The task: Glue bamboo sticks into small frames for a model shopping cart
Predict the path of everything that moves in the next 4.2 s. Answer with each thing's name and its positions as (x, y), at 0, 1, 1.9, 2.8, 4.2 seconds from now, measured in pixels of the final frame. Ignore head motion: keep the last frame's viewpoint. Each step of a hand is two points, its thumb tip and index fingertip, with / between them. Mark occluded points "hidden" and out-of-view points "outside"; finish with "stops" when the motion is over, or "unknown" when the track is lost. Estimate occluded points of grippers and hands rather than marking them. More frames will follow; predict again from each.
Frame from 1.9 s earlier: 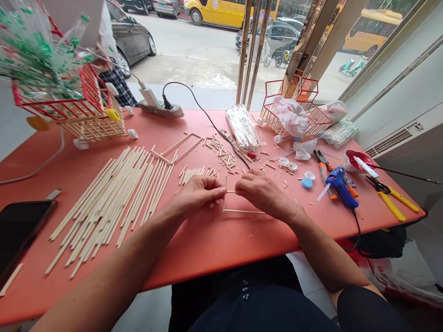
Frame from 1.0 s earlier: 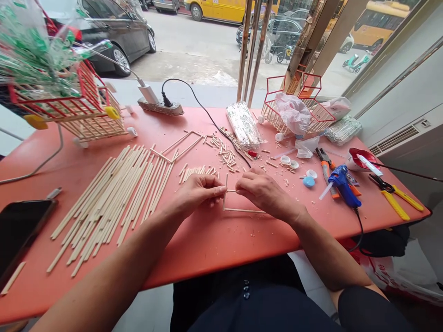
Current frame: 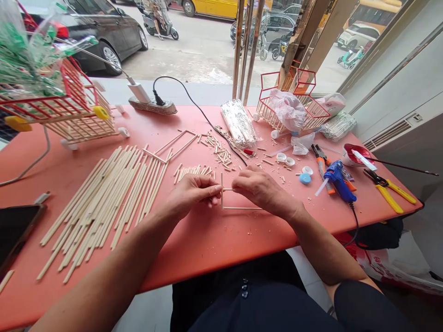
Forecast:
rectangular bamboo stick frame: (242, 198) (240, 172) (241, 170) (237, 175) (235, 189)
left hand: (230, 190)/(222, 195) (212, 171)/(208, 176) (214, 170)/(209, 174) (212, 172)/(206, 176) (222, 185)/(213, 188)
right hand: (231, 188)/(237, 194) (269, 145)/(260, 157) (266, 144)/(258, 157) (271, 144)/(258, 157) (235, 180)/(238, 186)

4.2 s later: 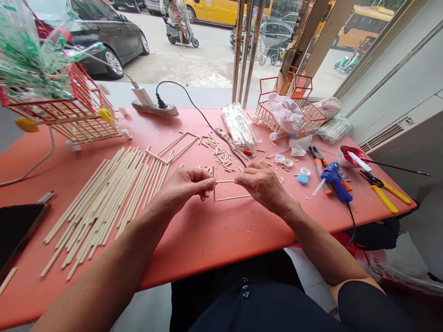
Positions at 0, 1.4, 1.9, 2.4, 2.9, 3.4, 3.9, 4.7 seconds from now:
left hand: (223, 184)/(214, 188) (223, 185)/(214, 190) (223, 185)/(214, 190) (223, 187)/(213, 192) (224, 190)/(213, 195) stops

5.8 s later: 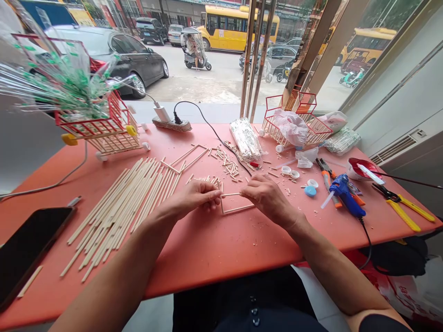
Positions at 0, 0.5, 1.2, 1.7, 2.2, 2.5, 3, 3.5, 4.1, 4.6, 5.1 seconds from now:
rectangular bamboo stick frame: (240, 201) (240, 203) (241, 182) (247, 170) (253, 177) (245, 199) (239, 207) stops
left hand: (229, 194)/(220, 204) (231, 197)/(223, 204) (223, 189)/(217, 191) (228, 184)/(226, 187) (238, 203)/(240, 198) (237, 193)/(237, 187) (234, 177)/(229, 169) (237, 179)/(235, 175) stops
right hand: (241, 192)/(247, 200) (240, 193)/(246, 200) (265, 178)/(268, 192) (253, 170)/(247, 176) (256, 168)/(256, 179) (243, 183)/(245, 192) (236, 197)/(236, 203) (238, 193)/(239, 201) (239, 194)/(238, 203) stops

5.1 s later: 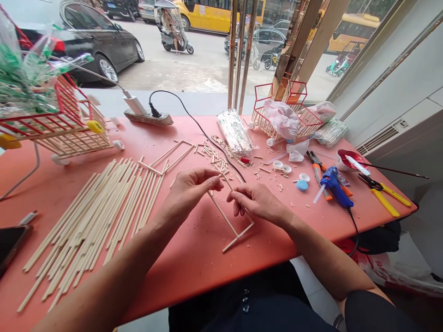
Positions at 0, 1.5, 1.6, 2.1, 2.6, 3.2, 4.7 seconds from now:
rectangular bamboo stick frame: (230, 207) (236, 215) (236, 216) (236, 216) (240, 221) (233, 226) (233, 225)
left hand: (225, 177)/(223, 176) (229, 188)/(229, 192) (230, 189)/(229, 193) (233, 186)/(228, 191) (233, 190)/(232, 198) (233, 192)/(230, 197) (238, 194)/(230, 196)
right hand: (230, 195)/(228, 204) (229, 185)/(229, 189) (229, 185)/(229, 188) (229, 185)/(228, 190) (228, 188)/(233, 195) (233, 190)/(234, 195) (231, 192)/(233, 198)

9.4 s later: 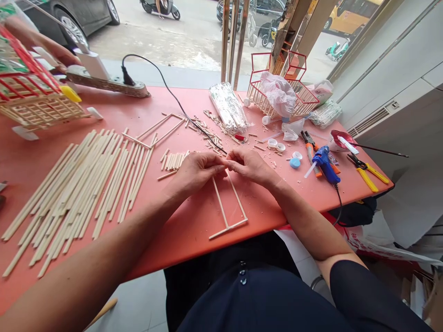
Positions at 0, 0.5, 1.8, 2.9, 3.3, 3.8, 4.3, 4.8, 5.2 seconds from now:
blue hot glue gun: (325, 163) (325, 163) (325, 163) (296, 153) (264, 164) stops
right hand: (221, 161)/(228, 167) (222, 161)/(233, 168) (282, 158)/(281, 144) (295, 160)/(287, 164) (264, 170)/(260, 179) (262, 171)/(260, 180) (261, 171)/(254, 173) stops

